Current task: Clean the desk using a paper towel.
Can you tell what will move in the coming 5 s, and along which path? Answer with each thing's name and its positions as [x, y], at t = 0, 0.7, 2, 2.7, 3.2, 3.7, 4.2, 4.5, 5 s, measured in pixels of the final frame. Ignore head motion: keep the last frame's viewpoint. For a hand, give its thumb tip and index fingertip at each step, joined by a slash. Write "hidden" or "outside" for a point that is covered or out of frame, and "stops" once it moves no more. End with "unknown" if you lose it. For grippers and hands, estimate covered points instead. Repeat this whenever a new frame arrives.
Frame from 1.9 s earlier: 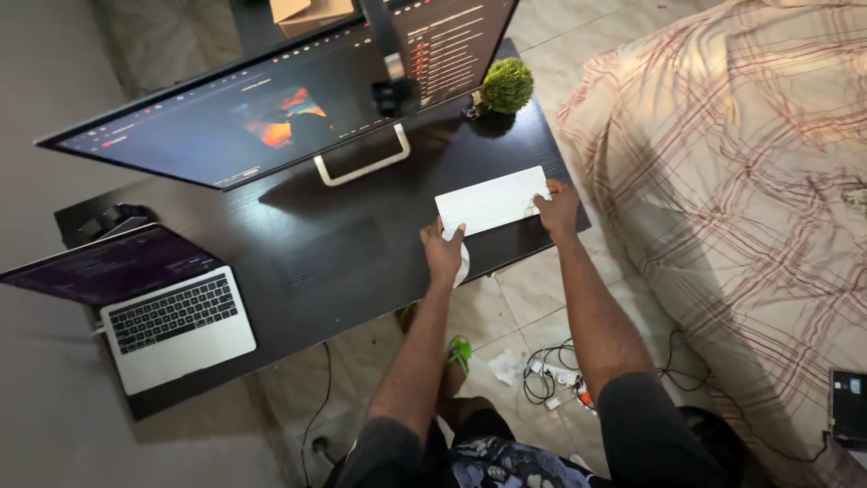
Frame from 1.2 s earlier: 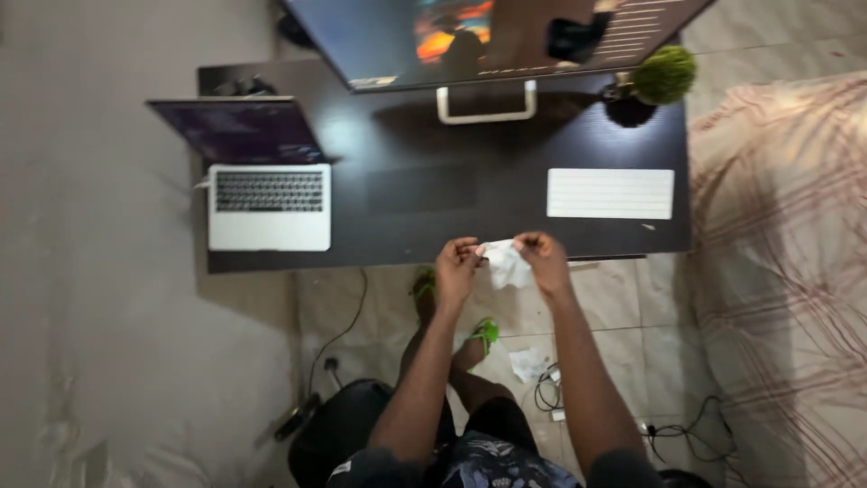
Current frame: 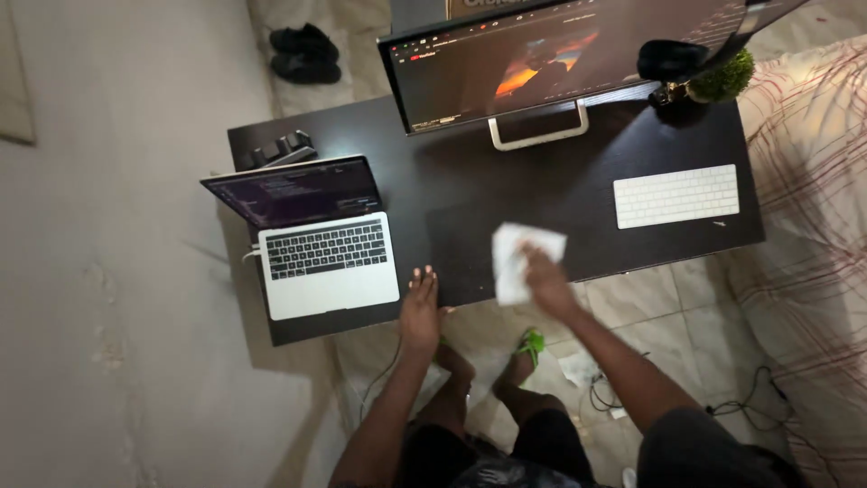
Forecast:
white paper towel: [524, 262] [538, 219] [560, 229] [478, 229] [480, 197] [575, 174] [466, 246] [559, 188] [460, 242]
left hand: [451, 313]/[433, 274] [431, 298]/[427, 265] [437, 295]/[426, 242] [441, 272]/[415, 233] [451, 283]/[419, 223] [457, 300]/[419, 235] [457, 302]/[420, 244] [455, 305]/[416, 241] [442, 310]/[410, 243]
right hand: [522, 267]/[521, 246] [533, 229]/[531, 202] [529, 230]/[548, 202] [472, 235]/[466, 208] [456, 205]/[467, 172] [548, 167]/[570, 141] [447, 268]/[435, 238] [532, 184]/[553, 154] [445, 268]/[432, 235]

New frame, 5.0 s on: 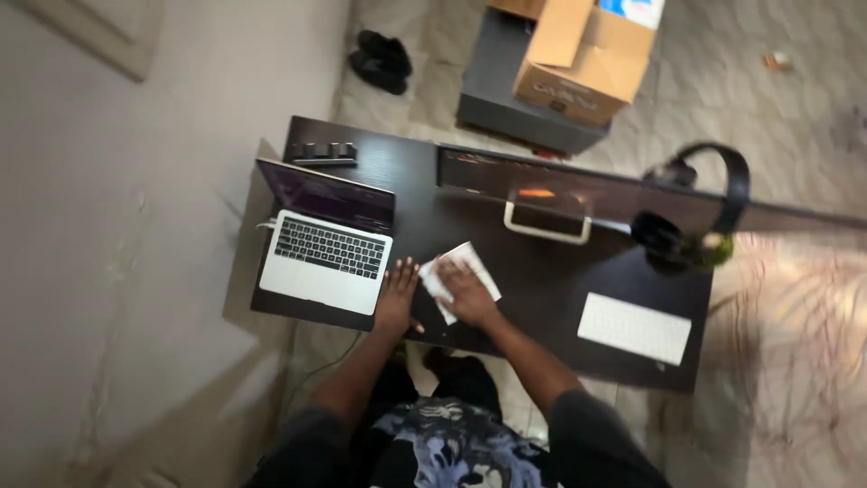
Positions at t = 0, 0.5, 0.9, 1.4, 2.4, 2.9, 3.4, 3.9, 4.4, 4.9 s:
white paper towel: [459, 281] [432, 232] [520, 266] [482, 322] [565, 324] [507, 332] [488, 328] [457, 273] [470, 252] [443, 180]
left hand: [421, 333]/[415, 265] [422, 330]/[411, 267] [427, 332]/[410, 269] [421, 330]/[415, 271] [421, 333]/[417, 272] [417, 339]/[415, 277] [414, 343]/[415, 288] [414, 348]/[413, 293] [409, 350]/[402, 293] [408, 348]/[400, 295]
right hand: [438, 298]/[437, 265] [404, 246]/[404, 217] [495, 266]/[512, 238] [458, 326]/[474, 297] [537, 313]/[569, 300] [480, 333]/[504, 305] [468, 323]/[497, 304] [430, 276]/[449, 245] [447, 261]/[458, 228] [416, 185]/[437, 155]

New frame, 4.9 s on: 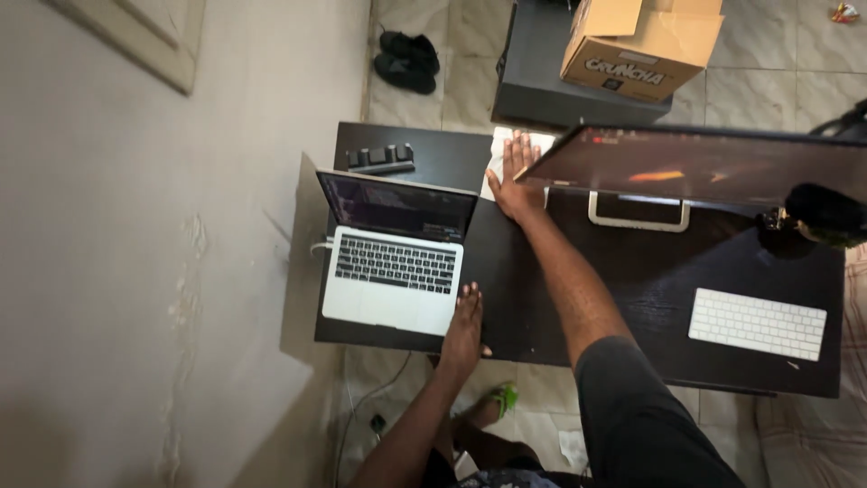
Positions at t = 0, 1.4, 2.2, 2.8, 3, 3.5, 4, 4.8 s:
white paper towel: [518, 165] [556, 215] [556, 261] [624, 303] [672, 305] [626, 281] [644, 283] [767, 307]
left hand: [491, 350]/[478, 293] [487, 326]/[470, 273] [482, 317]/[476, 261] [608, 246]/[606, 204] [615, 232]/[611, 190] [618, 221]/[611, 184] [616, 227]/[607, 188] [593, 227]/[584, 188]
right hand: [487, 173]/[510, 138] [532, 214]/[561, 189] [526, 266]/[545, 234] [603, 298]/[629, 278] [644, 297]/[670, 275] [598, 281]/[620, 254] [617, 275]/[647, 260] [755, 275]/[788, 287]

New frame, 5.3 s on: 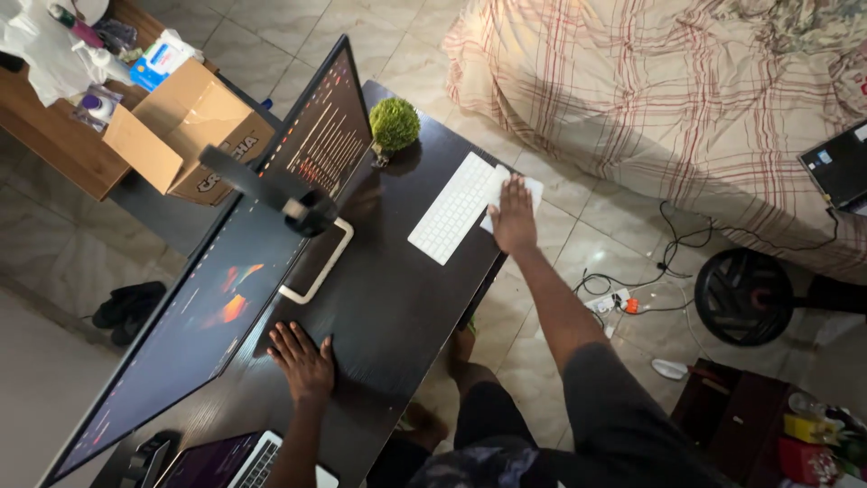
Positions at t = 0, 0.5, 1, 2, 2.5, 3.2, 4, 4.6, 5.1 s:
white wireless keyboard: [454, 207] [454, 207] [495, 195] [347, 345] [357, 356] [370, 357] [376, 354] [375, 347] [370, 354]
white paper towel: [512, 199] [461, 306] [555, 183] [389, 277] [450, 123] [431, 176] [493, 108] [393, 162] [400, 172]
left hand: [327, 338]/[291, 324] [430, 286]/[400, 256] [506, 238]/[463, 196] [311, 335]/[313, 349] [326, 335]/[320, 357] [338, 334]/[330, 342] [352, 334]/[341, 352] [361, 336]/[345, 347] [355, 345]/[337, 355]
right hand: [490, 206]/[505, 180] [440, 324]/[451, 290] [534, 194]/[551, 164] [380, 301]/[365, 263] [423, 131]/[440, 99] [410, 198]/[407, 162] [476, 105]/[498, 79] [371, 177]/[367, 153] [381, 182]/[372, 157]

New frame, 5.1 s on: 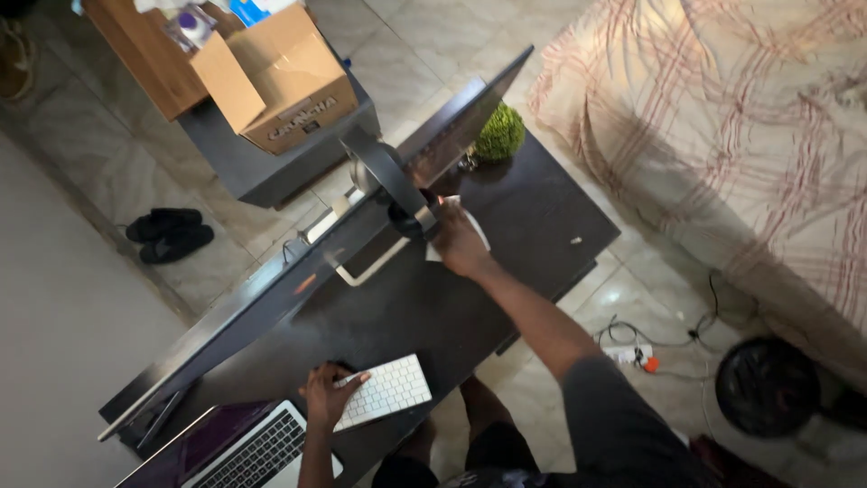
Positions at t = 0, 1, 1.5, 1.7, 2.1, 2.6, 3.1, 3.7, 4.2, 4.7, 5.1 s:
white wireless keyboard: [378, 393] [370, 397] [362, 397] [364, 390] [446, 314] [455, 327] [464, 334] [464, 336] [462, 299] stops
white paper towel: [458, 229] [528, 175] [515, 258] [579, 209] [575, 184] [601, 255] [589, 199] [597, 174] [642, 214] [666, 258] [642, 254]
left hand: [367, 382]/[347, 384] [359, 378]/[338, 382] [364, 375]/[344, 379] [374, 370]/[353, 373] [474, 310]/[452, 305] [480, 326]/[458, 311] [485, 338]/[459, 321] [589, 311]/[556, 281] [625, 295]/[587, 252] [642, 307]/[608, 263] [624, 321]/[609, 286]
right hand: [436, 233]/[434, 207] [513, 173]/[537, 149] [506, 271]/[502, 247] [555, 214]/[570, 184] [558, 186]/[570, 154] [579, 257]/[600, 229] [565, 203]/[581, 171] [576, 180]/[579, 145] [646, 243]/[615, 217] [672, 294]/[638, 269] [640, 286]/[617, 260]

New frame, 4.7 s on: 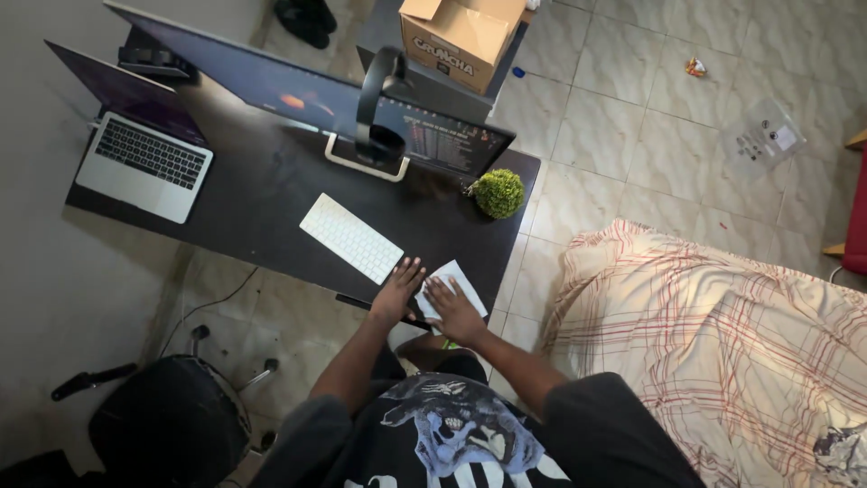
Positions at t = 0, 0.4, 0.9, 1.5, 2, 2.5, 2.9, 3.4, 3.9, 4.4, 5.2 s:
white paper towel: [451, 294] [443, 279] [433, 399] [452, 437] [554, 359] [588, 285] [655, 213] [712, 137] [708, 144] [677, 166] [731, 160]
small green potted plant: [499, 194] [499, 194] [499, 194] [499, 194] [499, 194] [499, 194] [495, 167] [500, 155] [506, 184] [480, 239] [500, 228]
left hand: [414, 318]/[424, 268] [394, 312]/[407, 280] [377, 404]/[369, 369] [406, 423]/[433, 413] [513, 358]/[533, 343] [490, 264]/[488, 256] [532, 171]/[503, 168] [532, 140]/[501, 147] [534, 175]/[504, 180] [501, 226]/[469, 241] [542, 144]/[531, 135]
right hand: [429, 318]/[430, 283] [421, 296]/[425, 265] [437, 401]/[435, 391] [489, 420]/[457, 405] [579, 350]/[561, 331] [616, 283]/[599, 264] [686, 208]/[667, 192] [742, 125]/[720, 118] [731, 130]/[709, 125] [699, 148]/[676, 146] [754, 143]/[729, 142]

